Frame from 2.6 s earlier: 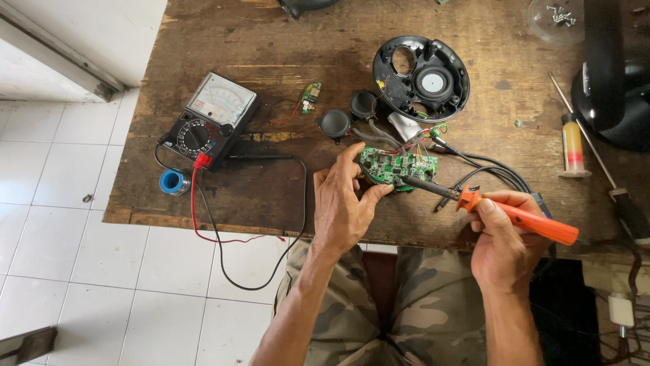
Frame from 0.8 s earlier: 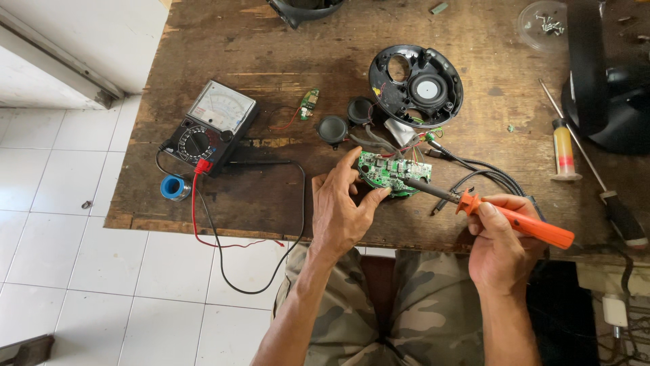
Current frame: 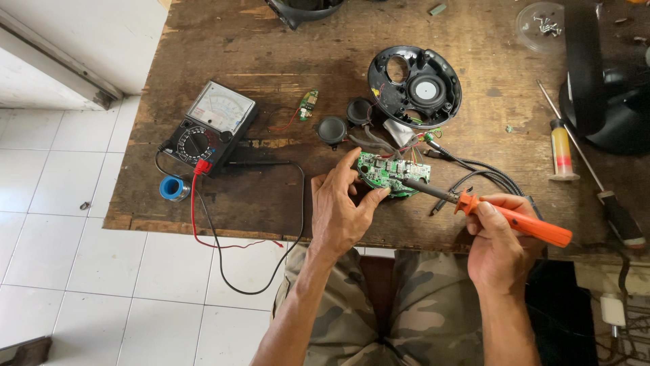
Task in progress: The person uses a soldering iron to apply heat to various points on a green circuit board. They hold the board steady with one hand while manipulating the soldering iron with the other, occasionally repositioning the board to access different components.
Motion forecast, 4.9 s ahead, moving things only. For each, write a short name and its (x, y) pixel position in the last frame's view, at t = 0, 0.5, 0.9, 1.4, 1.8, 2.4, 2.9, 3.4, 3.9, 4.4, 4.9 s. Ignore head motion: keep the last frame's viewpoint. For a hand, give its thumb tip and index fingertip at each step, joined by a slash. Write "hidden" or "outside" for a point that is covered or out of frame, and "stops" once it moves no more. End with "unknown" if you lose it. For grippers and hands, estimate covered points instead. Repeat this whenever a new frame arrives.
orange-handled soldering iron: (482, 209) (477, 208) (476, 208) (476, 209) (477, 208) (478, 209) (485, 208) (492, 209) (496, 204) (504, 205) (511, 208)
large green circuit board: (393, 173) (394, 174) (395, 173) (395, 173) (394, 173) (395, 173) (394, 173) (391, 174) (394, 171) (389, 169) (367, 167)
left hand: (386, 192)/(360, 151) (386, 193)/(361, 154) (386, 193)/(361, 154) (386, 194)/(361, 154) (385, 193)/(360, 153) (384, 193)/(361, 153) (385, 193)/(360, 153) (381, 191)/(356, 151) (391, 186)/(355, 160) (386, 190)/(352, 162) (348, 166)/(355, 140)
right hand: (485, 205)/(487, 206) (479, 205)/(481, 204) (477, 206)/(480, 204) (477, 206)/(481, 205) (479, 206)/(480, 204) (481, 207)/(482, 206) (487, 205)/(488, 207) (496, 207)/(497, 205) (500, 202)/(500, 201) (509, 202)/(506, 199) (519, 209)/(514, 205)

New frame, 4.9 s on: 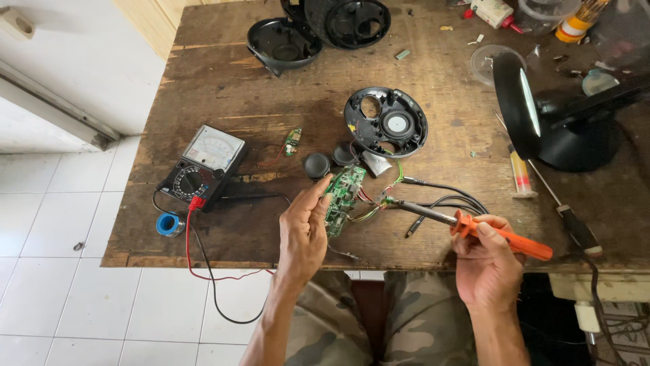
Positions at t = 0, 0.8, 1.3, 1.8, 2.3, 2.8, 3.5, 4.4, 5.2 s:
orange-handled soldering iron: (475, 228) (483, 214) (492, 211) (480, 213) (479, 213) (474, 214) (473, 217) (471, 215) (479, 214)
large green circuit board: (343, 198) (372, 198) (359, 213) (364, 201) (379, 199) (385, 200) (388, 198) stops
small round black speaker: (344, 154) (360, 173) (370, 187) (371, 179) (376, 176) (381, 171) stops
silver battery pack: (377, 163) (399, 193) (393, 188) (397, 190) (399, 187) (406, 178) stops
black charging cable with blue-lit meter: (473, 204) (451, 251) (453, 298) (444, 307) stops
left hand: (327, 198)/(331, 175) (376, 198)/(358, 183) (338, 217)/(347, 199) (372, 204)/(355, 181) (388, 218)/(362, 174) (395, 220)/(370, 178) (391, 219)/(368, 180) (393, 217)/(377, 176) (393, 218)/(379, 182)
right hand: (482, 228)/(478, 225) (490, 215)/(490, 214) (501, 212)/(499, 211) (489, 214)/(483, 214) (486, 214)/(483, 211) (479, 211)/(480, 211) (478, 216)/(479, 214) (475, 213)/(477, 212) (483, 211)/(485, 210)

